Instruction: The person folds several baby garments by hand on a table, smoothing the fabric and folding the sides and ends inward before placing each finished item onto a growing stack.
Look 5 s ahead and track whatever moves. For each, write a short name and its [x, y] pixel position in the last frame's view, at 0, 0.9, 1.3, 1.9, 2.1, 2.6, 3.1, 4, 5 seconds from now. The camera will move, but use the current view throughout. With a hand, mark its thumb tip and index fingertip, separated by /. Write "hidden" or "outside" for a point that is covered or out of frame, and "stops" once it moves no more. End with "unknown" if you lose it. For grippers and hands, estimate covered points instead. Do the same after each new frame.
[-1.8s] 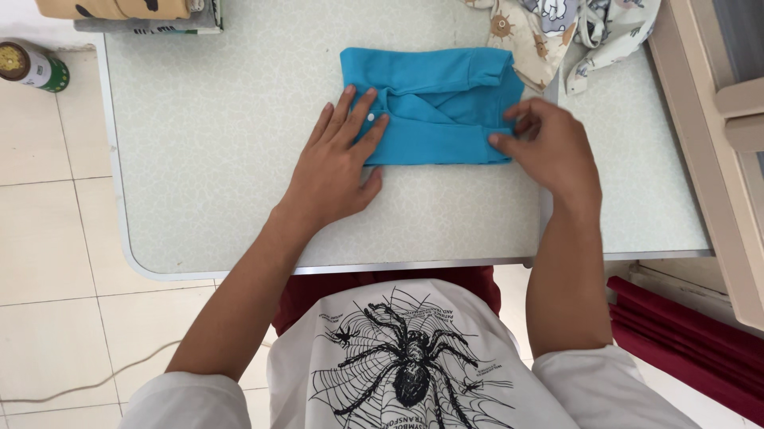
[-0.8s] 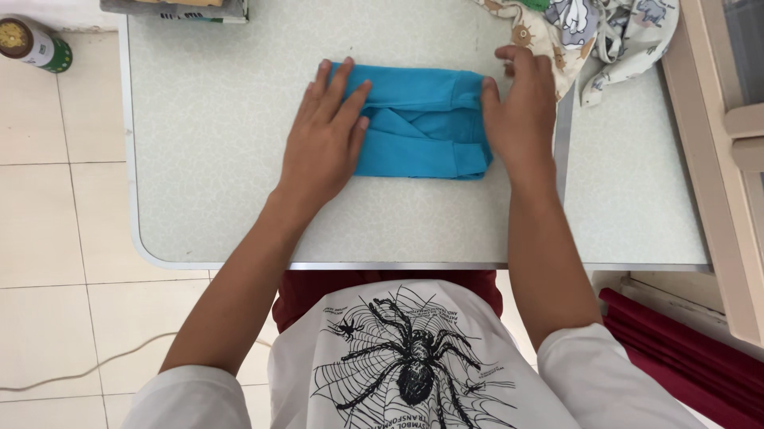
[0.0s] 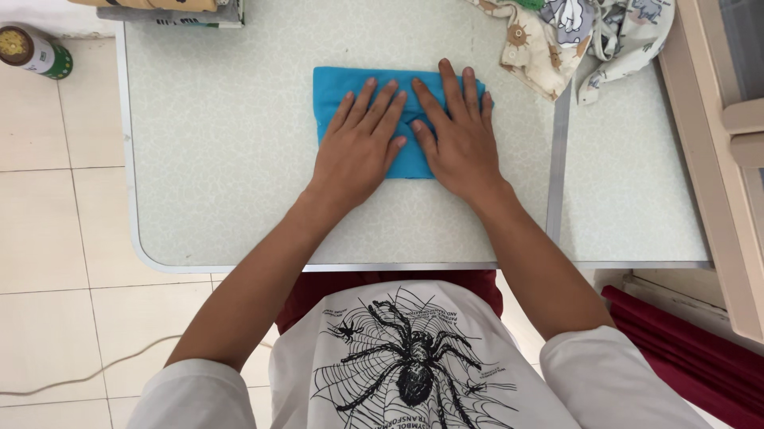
blue baby shirt with white buttons: [400, 123] [400, 120] [401, 122] [406, 122] [409, 123] [434, 127] [397, 113] stops
left hand: [401, 139]/[400, 96] [377, 125]/[361, 82] [452, 182]/[463, 147] [463, 168]/[468, 148] [458, 158]/[463, 133] [389, 104]/[413, 94] [340, 47]/[335, 31] [380, 75]/[382, 66] [365, 66]/[341, 61]
right hand: [412, 126]/[416, 84] [416, 121]/[417, 79] [484, 73]/[483, 53] [475, 89]/[467, 80] [486, 81]/[472, 82] [512, 116]/[500, 99] [434, 34]/[437, 24] [398, 97]/[396, 79] [434, 66]/[444, 58]

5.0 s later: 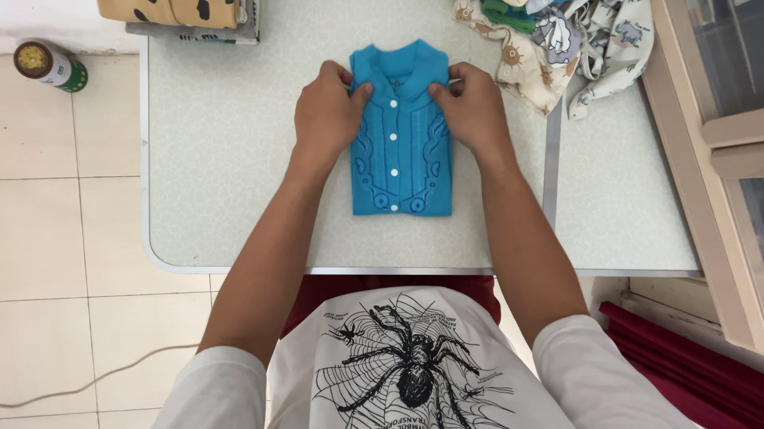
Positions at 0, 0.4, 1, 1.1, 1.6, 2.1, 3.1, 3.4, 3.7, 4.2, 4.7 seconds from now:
blue baby shirt with white buttons: [401, 131] [401, 122] [395, 117] [397, 118] [404, 115] [409, 101] [354, 44] outside outside outside outside
left hand: [368, 87]/[345, 81] [368, 92]/[357, 81] [360, 133]/[344, 127] [358, 132]/[347, 129] [371, 93]/[347, 92] [376, 75]/[366, 64] [303, 23]/outside unknown
right hand: [433, 88]/[444, 81] [436, 86]/[441, 65] [426, 131]/[444, 130] [431, 128]/[445, 127] [433, 88]/[453, 85] [445, 72]/[444, 55] [403, 30]/outside outside unknown

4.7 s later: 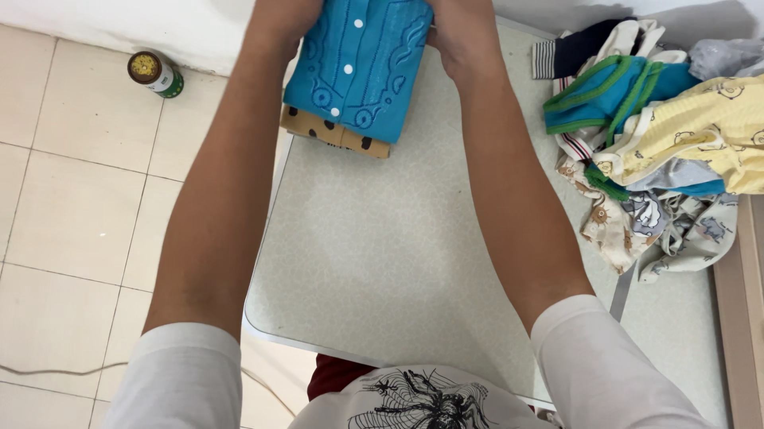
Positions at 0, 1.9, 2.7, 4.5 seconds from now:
blue baby shirt with white buttons: [361, 57] [363, 73] [356, 75] [337, 41]
blue baby romper with green trim: [609, 93] [609, 93] [609, 93] [656, 89]
left hand: outside [375, 27]/outside [372, 24]/outside [648, 5]/[629, 20]
right hand: outside [363, 5]/outside [357, 8]/outside [684, 91]/[733, 56]

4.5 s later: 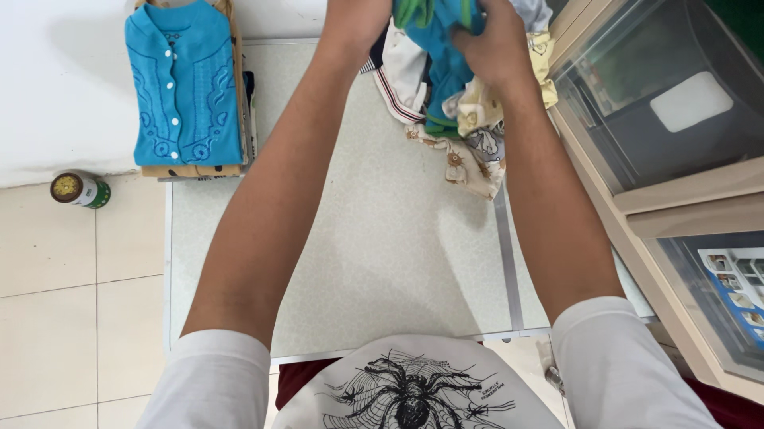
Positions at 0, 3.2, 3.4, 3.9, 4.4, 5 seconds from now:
blue baby romper with green trim: [442, 42] [331, 247] [349, 238] [357, 249] [339, 252] [339, 253]
left hand: outside [445, 342]/[438, 304] [449, 322]/[454, 295] [308, 240]/[295, 210] [280, 244]/[270, 212] [307, 218]/[288, 187]
right hand: [449, 36]/outside [495, 122]/[470, 120] [497, 159]/[469, 162] [394, 225]/[390, 195] [431, 198]/[423, 176] [381, 207]/[384, 172]

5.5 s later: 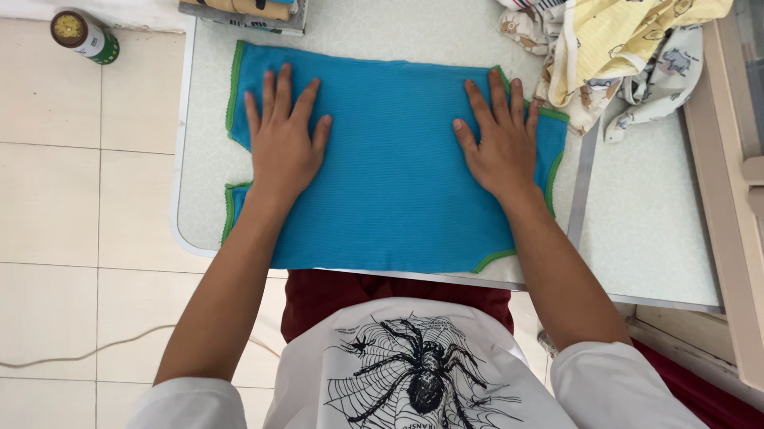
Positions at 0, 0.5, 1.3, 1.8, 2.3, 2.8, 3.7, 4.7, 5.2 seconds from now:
blue baby romper with green trim: [394, 163] [386, 166] [386, 190] [387, 190] [389, 195] [391, 195] [396, 189] [390, 179] [392, 180]
left hand: [324, 118]/[309, 81] [237, 76]/[261, 49] [224, 127]/[226, 117] [241, 138]/[235, 110] [232, 133]/[238, 102] [229, 133]/[237, 110] [364, 153]/[361, 119] [314, 134]/[283, 99] [340, 234]/[337, 212]
right hand: [454, 122]/[469, 83] [509, 112]/[515, 60] [542, 158]/[539, 141] [561, 156]/[554, 136] [560, 147]/[560, 138] [551, 151]/[559, 133] [495, 145]/[519, 114] [441, 152]/[456, 112] [431, 188]/[433, 156]

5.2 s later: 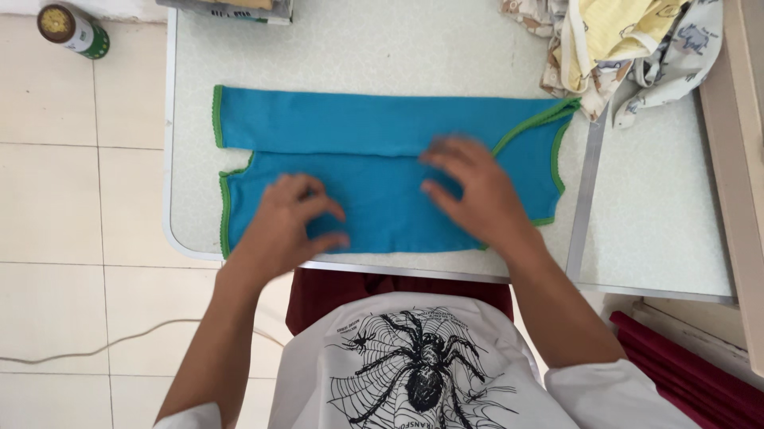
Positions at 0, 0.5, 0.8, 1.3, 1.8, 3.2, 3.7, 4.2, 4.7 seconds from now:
blue baby romper with green trim: [389, 173] [388, 157] [391, 158] [391, 147] [387, 139] [393, 140] stops
left hand: [338, 231]/[333, 209] [343, 219]/[335, 209] [291, 235]/[292, 220] [247, 180]/[232, 167] [231, 138]/[218, 135] [254, 142]/[245, 120] [272, 148]/[272, 120] [288, 141]/[286, 114] [244, 143]/[215, 128]
right hand: [431, 180]/[432, 145] [429, 247]/[413, 217] [500, 208]/[489, 191] [496, 190]/[510, 172] [497, 174]/[510, 157] [578, 126]/[589, 89] [546, 138]/[556, 103] [538, 136]/[538, 125] [510, 132]/[514, 106]

